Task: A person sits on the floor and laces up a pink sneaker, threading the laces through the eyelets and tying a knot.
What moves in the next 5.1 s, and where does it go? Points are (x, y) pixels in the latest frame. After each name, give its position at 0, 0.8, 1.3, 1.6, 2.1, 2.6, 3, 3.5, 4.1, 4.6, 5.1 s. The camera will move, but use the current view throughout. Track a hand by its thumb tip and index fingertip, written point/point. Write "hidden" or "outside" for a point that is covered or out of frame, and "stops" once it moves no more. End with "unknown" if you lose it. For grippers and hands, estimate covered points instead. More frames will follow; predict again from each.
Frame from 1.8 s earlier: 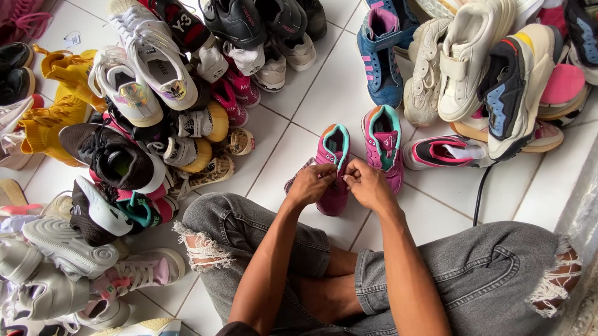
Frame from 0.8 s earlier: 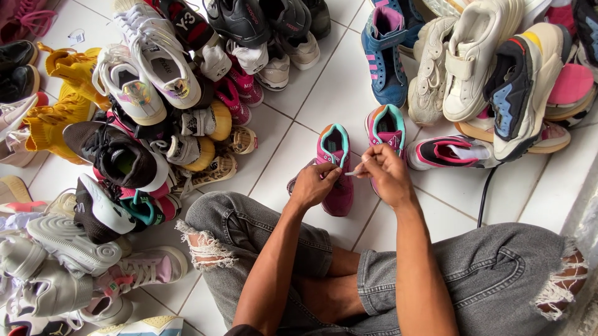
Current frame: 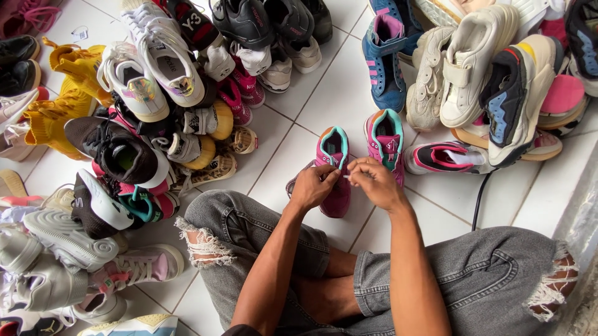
left hand: (338, 174)/(340, 173) (336, 167)/(334, 164) (333, 169)/(330, 166) (334, 173)/(331, 167) (331, 175)/(337, 155) (326, 183)/(330, 161) (322, 175)/(325, 174) (325, 184)/(323, 188) (329, 175)/(336, 163) (311, 179)/(310, 182) (328, 182)/(331, 183)
right hand: (352, 179)/(351, 186) (356, 159)/(360, 171) (351, 182)/(353, 189) (357, 171)/(361, 174) (360, 185)/(360, 183) (352, 189)/(352, 187) (354, 188)/(353, 187) (353, 188)/(353, 184) (344, 172)/(339, 167) (375, 161)/(369, 160) (353, 166)/(351, 164)

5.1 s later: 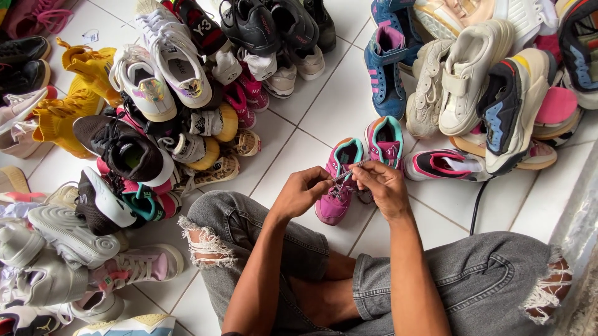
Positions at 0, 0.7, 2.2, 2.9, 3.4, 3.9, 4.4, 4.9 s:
left hand: (329, 184)/(332, 186) (341, 178)/(342, 170) (330, 183)/(327, 182) (329, 181)/(325, 182) (329, 181)/(325, 183) (336, 186)/(332, 184) (338, 187)/(340, 181) (342, 188)/(344, 187)
right hand: (354, 169)/(352, 167) (344, 174)/(344, 170) (341, 174)/(343, 165) (339, 167)/(345, 170) stops

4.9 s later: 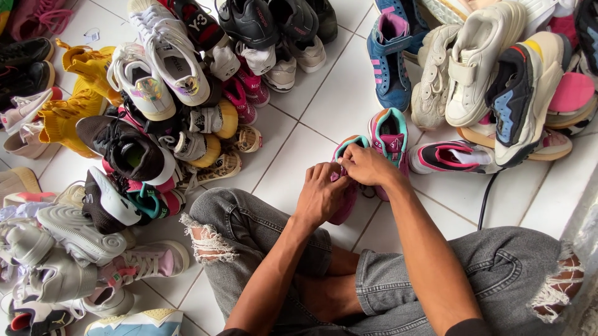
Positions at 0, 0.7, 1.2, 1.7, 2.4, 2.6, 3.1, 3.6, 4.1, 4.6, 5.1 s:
pink sneaker with teal lining: (345, 179) (341, 180) (340, 180) (339, 179) (333, 179) (329, 175) (329, 173) (333, 173) stops
left hand: (344, 184)/(347, 183) (312, 160)/(311, 157) (366, 218)/(363, 224) (317, 179)/(319, 191) (322, 182)/(328, 191) (321, 176)/(331, 178) (366, 235)/(367, 238) (323, 173)/(327, 165) (323, 178)/(326, 173) (336, 192)/(341, 179) (337, 180)/(343, 170)
right hand: (343, 163)/(348, 165) (342, 165)/(348, 167) (342, 166)/(347, 168) (341, 165)/(346, 168) (331, 163)/(329, 163) (337, 159)/(333, 148) (338, 193)/(343, 196) (360, 176)/(361, 176) (360, 177)/(362, 169) (348, 193)/(354, 194) (340, 182)/(329, 171)

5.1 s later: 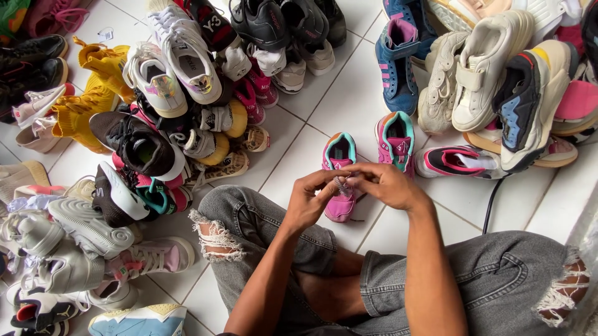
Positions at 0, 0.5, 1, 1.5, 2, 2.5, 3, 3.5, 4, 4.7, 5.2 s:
pink sneaker with teal lining: (340, 177) (337, 178) (339, 177) (340, 178) (340, 178) (342, 178) (342, 178) (340, 179) (340, 180) (339, 185) (344, 194)
left hand: (345, 180)/(351, 170) (315, 162)/(321, 170) (360, 185)/(362, 184) (342, 171)/(338, 165) (341, 169)/(339, 164) (343, 169)/(341, 164) (343, 167)/(343, 165) (343, 167)/(344, 165) (342, 169)/(342, 166) (346, 177)/(346, 171) (338, 188)/(337, 179)
right hand: (348, 183)/(337, 171) (370, 194)/(366, 196) (355, 173)/(349, 168) (350, 177)/(348, 173) (352, 185)/(354, 184) (350, 185)/(353, 183) (350, 183)/(350, 180) (351, 181)/(353, 179) (349, 186)/(348, 183) (357, 181)/(360, 156) (344, 208)/(347, 184)

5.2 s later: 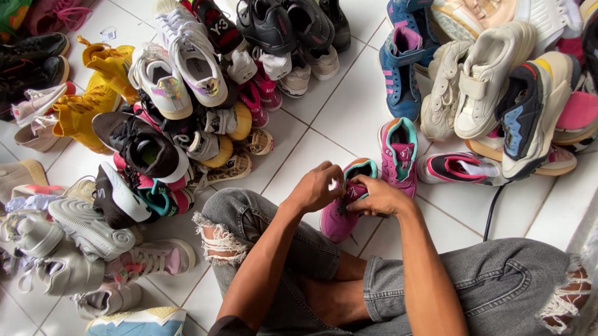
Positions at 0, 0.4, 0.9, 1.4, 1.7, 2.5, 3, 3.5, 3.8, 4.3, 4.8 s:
left hand: (342, 193)/(341, 184) (339, 204)/(337, 200) (339, 204)/(340, 204) (341, 201)/(345, 199) (339, 201)/(341, 198) (336, 200)/(337, 198) (337, 204)/(337, 197) (337, 199)/(338, 194) (333, 196)/(332, 191) (331, 190)/(331, 186) (331, 187)/(331, 183)
right hand: (348, 213)/(350, 189) (351, 208)/(349, 187) (349, 206)/(349, 186) (353, 206)/(348, 185) (349, 203)/(349, 185) (347, 200)/(349, 187) (349, 196)/(348, 188) (350, 196)/(348, 188) (350, 196)/(348, 187) (365, 196)/(368, 188) (350, 205)/(355, 200)

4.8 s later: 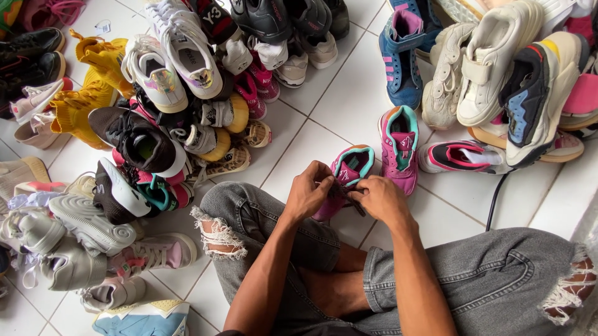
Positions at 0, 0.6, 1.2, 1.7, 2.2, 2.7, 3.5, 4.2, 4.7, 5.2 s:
pink sneaker with teal lining: (342, 182) (340, 185) (338, 185) (339, 186) (341, 186) (354, 193) (358, 189) stops
left hand: (331, 179)/(331, 175) (310, 163)/(310, 158) (323, 165)/(320, 159) (329, 181)/(334, 172) (338, 178)/(334, 175) (332, 181)/(338, 179) (343, 180)/(344, 178) (344, 180)/(344, 178) (347, 185)/(346, 178) (338, 182)/(338, 181)
right hand: (351, 196)/(356, 192) (359, 208)/(369, 212) (348, 186)/(349, 170) (339, 180)/(338, 174) (356, 178)/(354, 172) (351, 188)/(350, 187) (359, 185)/(355, 183) stops

